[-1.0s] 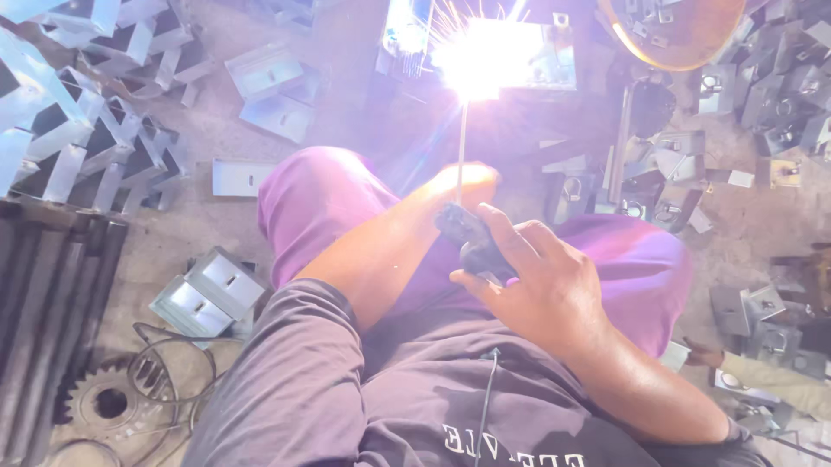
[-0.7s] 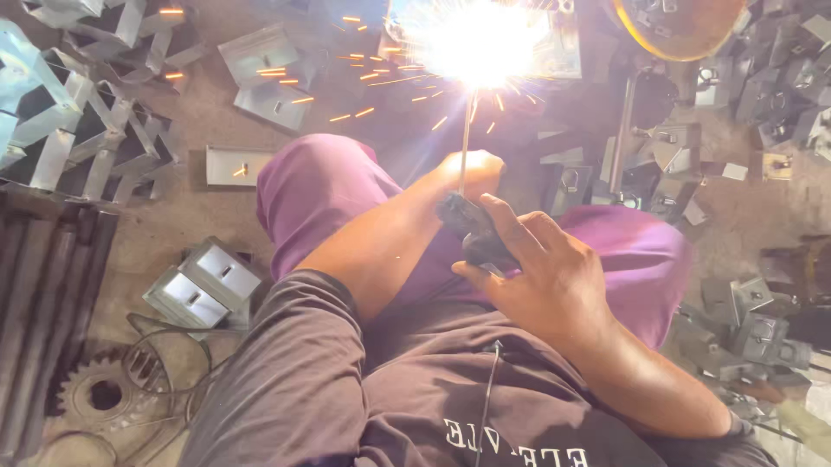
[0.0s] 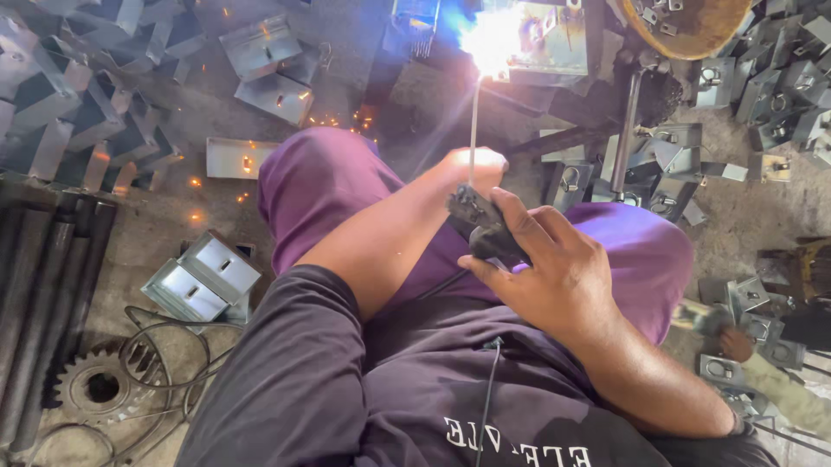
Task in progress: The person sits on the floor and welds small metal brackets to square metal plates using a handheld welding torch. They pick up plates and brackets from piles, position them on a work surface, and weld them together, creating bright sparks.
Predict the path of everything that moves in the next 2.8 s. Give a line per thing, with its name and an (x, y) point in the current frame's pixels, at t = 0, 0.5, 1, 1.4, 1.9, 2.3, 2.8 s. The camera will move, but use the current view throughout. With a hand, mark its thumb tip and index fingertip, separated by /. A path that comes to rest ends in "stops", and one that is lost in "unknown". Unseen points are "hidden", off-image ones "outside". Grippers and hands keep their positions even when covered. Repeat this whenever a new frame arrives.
black welding electrode holder with rod: (484, 227) (487, 228) (488, 230) (483, 230) (673, 220) (727, 266) (591, 337)
galvanized metal box plate with brackets: (532, 42) (532, 42) (532, 42) (532, 42) (532, 42) (532, 42) (599, 75)
left hand: (497, 201)/(499, 179) (497, 201)/(501, 179) (498, 200)/(503, 178) (496, 200)/(502, 178) (509, 192)/(514, 166) (519, 104)/(519, 101) (536, 51)/(529, 62)
right hand: (467, 265)/(498, 189) (469, 262)/(499, 190) (470, 266)/(500, 193) (465, 266)/(496, 191) (600, 219)/(660, 183) (773, 261)/(735, 245) (605, 337)/(585, 332)

